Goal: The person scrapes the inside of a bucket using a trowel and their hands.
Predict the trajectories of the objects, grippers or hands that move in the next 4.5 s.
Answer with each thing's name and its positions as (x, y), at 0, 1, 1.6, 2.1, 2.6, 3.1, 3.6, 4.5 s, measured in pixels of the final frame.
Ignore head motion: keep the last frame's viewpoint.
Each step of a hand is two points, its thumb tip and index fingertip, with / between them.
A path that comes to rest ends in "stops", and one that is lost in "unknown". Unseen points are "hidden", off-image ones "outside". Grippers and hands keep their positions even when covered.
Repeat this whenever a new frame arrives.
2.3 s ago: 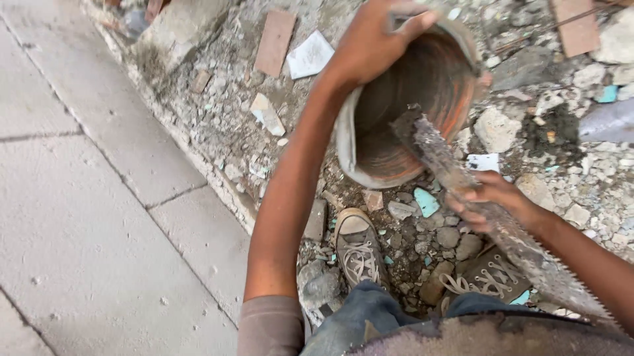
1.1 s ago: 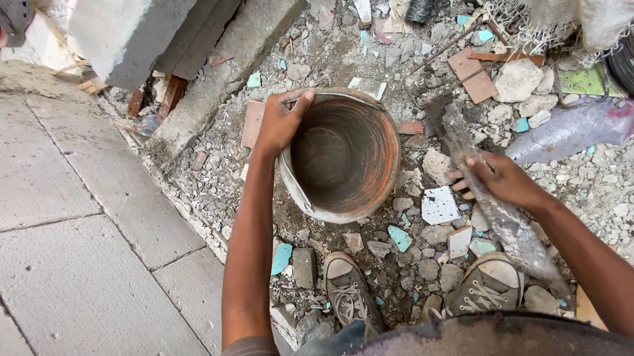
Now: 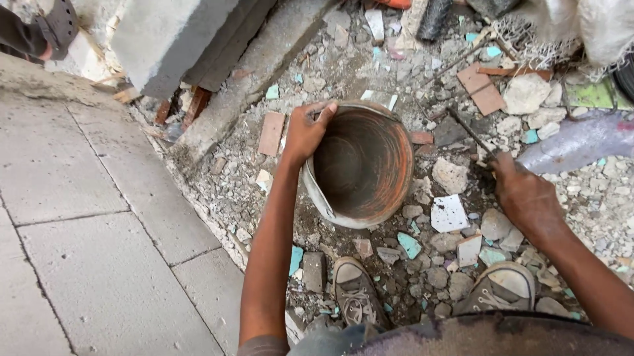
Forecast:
rusty serrated saw blade: (490, 155) (529, 209) (503, 201) (495, 207) (508, 211) (518, 229) (521, 193) (462, 232)
left hand: (334, 107)/(332, 102) (333, 108)/(333, 106) (330, 112)/(331, 107) (331, 110)/(332, 109) (327, 111)/(328, 109) (327, 109)/(327, 106) (328, 109)/(330, 107) (338, 121)/(340, 115)
right hand: (499, 169)/(501, 173) (510, 193)/(479, 168) (478, 176)/(481, 176) (468, 181)/(481, 175) (485, 195)/(488, 198) (491, 212)/(489, 210) (478, 187)/(489, 153) (419, 222)/(412, 190)

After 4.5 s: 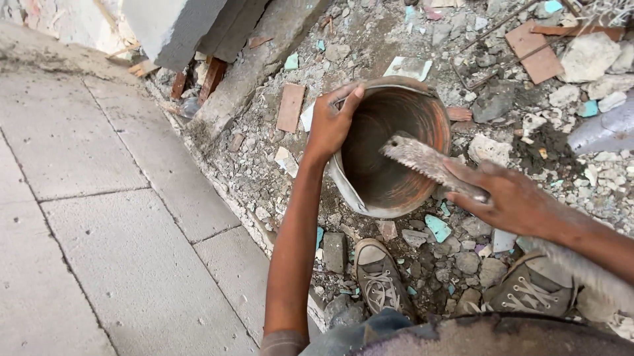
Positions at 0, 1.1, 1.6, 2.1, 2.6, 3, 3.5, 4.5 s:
cement-stained bucket: (388, 148) (397, 157) (408, 162) (421, 155) (426, 151) (421, 155) (429, 150) (411, 203)
rusty serrated saw blade: (500, 213) (515, 186) (518, 176) (519, 190) (508, 214) (524, 186) (461, 230) hidden
left hand: (362, 89)/(364, 81) (465, 105)/(453, 91) (482, 108)/(470, 98) (487, 105)/(466, 99) (494, 103)/(484, 84) (487, 106)/(470, 103) (484, 105)/(467, 103) (353, 199)/(348, 174)
right hand: (451, 201)/(443, 165) (470, 155)/(445, 136) (442, 163)/(432, 139) (439, 177)/(435, 168) (434, 195)/(427, 191) (450, 178)/(427, 149) (403, 214)/(398, 198) (530, 158)/(540, 124)

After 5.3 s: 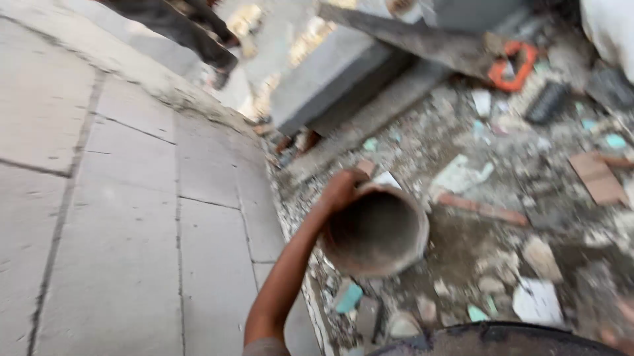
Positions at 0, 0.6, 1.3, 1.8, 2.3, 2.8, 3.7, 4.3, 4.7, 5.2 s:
cement-stained bucket: (374, 231) (496, 287) (496, 278) (460, 292) (474, 276) (487, 280) (461, 283) (475, 277) (469, 280) (466, 272)
rusty serrated saw blade: hidden outside outside outside outside outside outside outside outside (563, 346)
left hand: (376, 187)/(368, 181) (481, 257)/(467, 253) (468, 270)/(466, 255) (420, 313)/(413, 299) (446, 291)/(436, 273) (457, 292)/(449, 275) (403, 285)/(407, 285) (431, 288)/(425, 275) (418, 289)/(413, 275) (434, 288)/(426, 273)
right hand: (575, 285)/(566, 245) (544, 330)/(514, 285) (484, 332)/(464, 303) (459, 352)/(441, 325) (488, 313)/(480, 301) (467, 343)/(459, 321) (449, 327)/(452, 321) (471, 327)/(467, 322) (454, 323)/(446, 310) (472, 306)/(471, 303)

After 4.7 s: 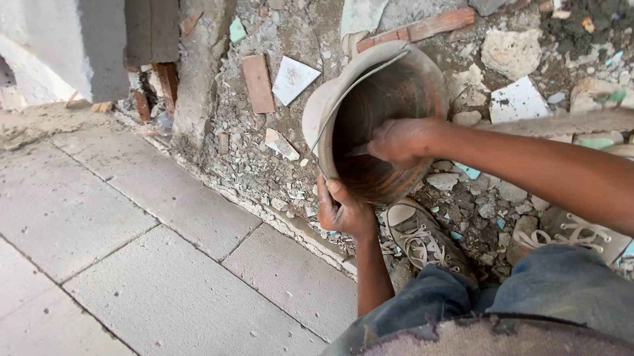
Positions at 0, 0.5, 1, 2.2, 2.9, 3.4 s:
cement-stained bucket: (374, 122) (363, 119) (370, 115) (309, 152) (296, 152) (299, 147)
rusty serrated saw blade: (505, 129) (497, 104) (506, 119) (579, 44) (617, 55) (587, 84)
left hand: (332, 182)/(320, 167) (344, 170)/(328, 158) (342, 167)/(327, 152) (251, 198)/(265, 184) (242, 198)/(263, 189) (247, 191)/(253, 181)
right hand: (393, 160)/(380, 152) (397, 134)/(394, 131) (399, 151)/(396, 150) (585, 56)/(540, 6) (548, 39)/(490, 4) (526, 82)/(479, 42)

